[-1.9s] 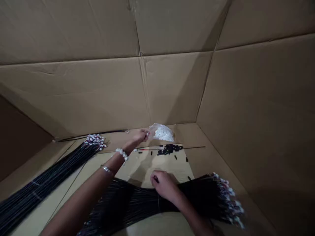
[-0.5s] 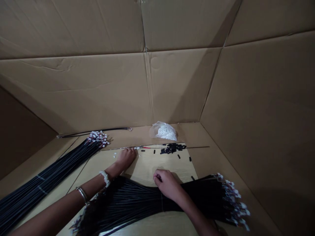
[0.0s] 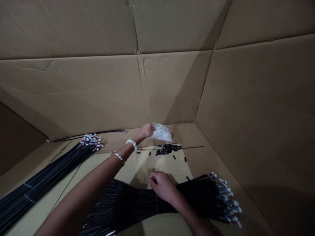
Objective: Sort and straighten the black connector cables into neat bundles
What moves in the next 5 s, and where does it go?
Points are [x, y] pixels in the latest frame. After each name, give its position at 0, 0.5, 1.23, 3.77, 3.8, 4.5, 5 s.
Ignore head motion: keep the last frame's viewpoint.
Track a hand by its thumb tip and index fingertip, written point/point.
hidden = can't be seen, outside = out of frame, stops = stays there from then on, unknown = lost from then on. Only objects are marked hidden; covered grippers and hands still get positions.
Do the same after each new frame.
left hand: [155, 128]/[152, 134] [114, 152]/[107, 156] [112, 157]/[112, 159] unknown

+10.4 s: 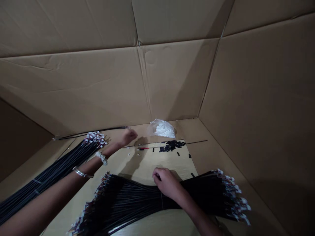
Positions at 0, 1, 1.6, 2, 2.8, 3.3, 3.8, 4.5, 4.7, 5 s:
small white plastic connectors: [137, 151] [137, 151] [137, 151] [137, 151] [137, 151] [137, 151] [139, 151] [137, 151] [138, 150] [154, 127]

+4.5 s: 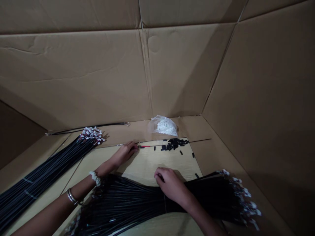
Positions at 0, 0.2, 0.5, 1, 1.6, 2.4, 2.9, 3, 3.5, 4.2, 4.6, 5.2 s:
bundle of black connector cables: [165, 200] [165, 200] [165, 200] [165, 200] [165, 200] [164, 205] [160, 210] [160, 210] [160, 209] [160, 209] [163, 207] [169, 205]
small white plastic connectors: [137, 148] [138, 148] [156, 124] hidden hidden hidden hidden hidden hidden hidden hidden hidden
left hand: [137, 149]/[136, 151] [138, 148]/[138, 150] [155, 125]/[155, 126] [156, 117]/[155, 120] [123, 160]/[126, 155] outside/[66, 205] [47, 224]/[78, 191] [49, 222]/[79, 191] [44, 221]/[74, 192] [46, 212]/[80, 182] [60, 203]/[86, 181] [76, 189]/[96, 174]
right hand: [157, 176]/[154, 182] [157, 176]/[154, 182] [157, 176]/[154, 182] [157, 176]/[154, 181] [151, 182]/[152, 186] outside/[127, 182] outside/[121, 188] outside/[120, 188] outside/[120, 188] [111, 235]/[119, 188] outside/[120, 186] [145, 226]/[145, 184]

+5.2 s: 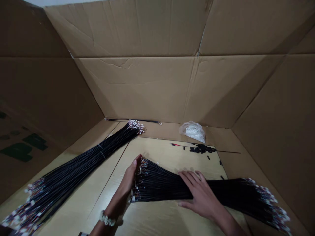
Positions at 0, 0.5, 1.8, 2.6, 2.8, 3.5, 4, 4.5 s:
bundle of black connector cables: [203, 191] [202, 190] [196, 194] [206, 190] [207, 184] [201, 190] [199, 192] [192, 192]
left hand: [135, 159]/[142, 154] [140, 155]/[150, 151] [162, 204]/[172, 180] [156, 199]/[159, 172] [109, 167]/[116, 157] [137, 158]/[148, 160] [138, 197]/[143, 165] [143, 190]/[152, 181]
right hand: [178, 203]/[177, 173] [180, 200]/[181, 172] [186, 202]/[177, 183] [196, 197]/[191, 191] [199, 192]/[193, 186] [191, 199]/[185, 191] [190, 201]/[183, 192] [186, 199]/[176, 187]

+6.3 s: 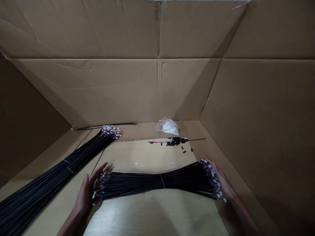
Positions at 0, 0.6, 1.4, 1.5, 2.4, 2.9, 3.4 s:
bundle of black connector cables: [162, 181] [162, 181] [162, 181] [162, 181] [162, 178] [166, 175] [166, 175]
right hand: [213, 162]/[203, 158] [220, 165]/[208, 159] [213, 170]/[207, 162] [208, 175]/[206, 161] [170, 184]/[164, 174] [171, 180]/[164, 172] unknown

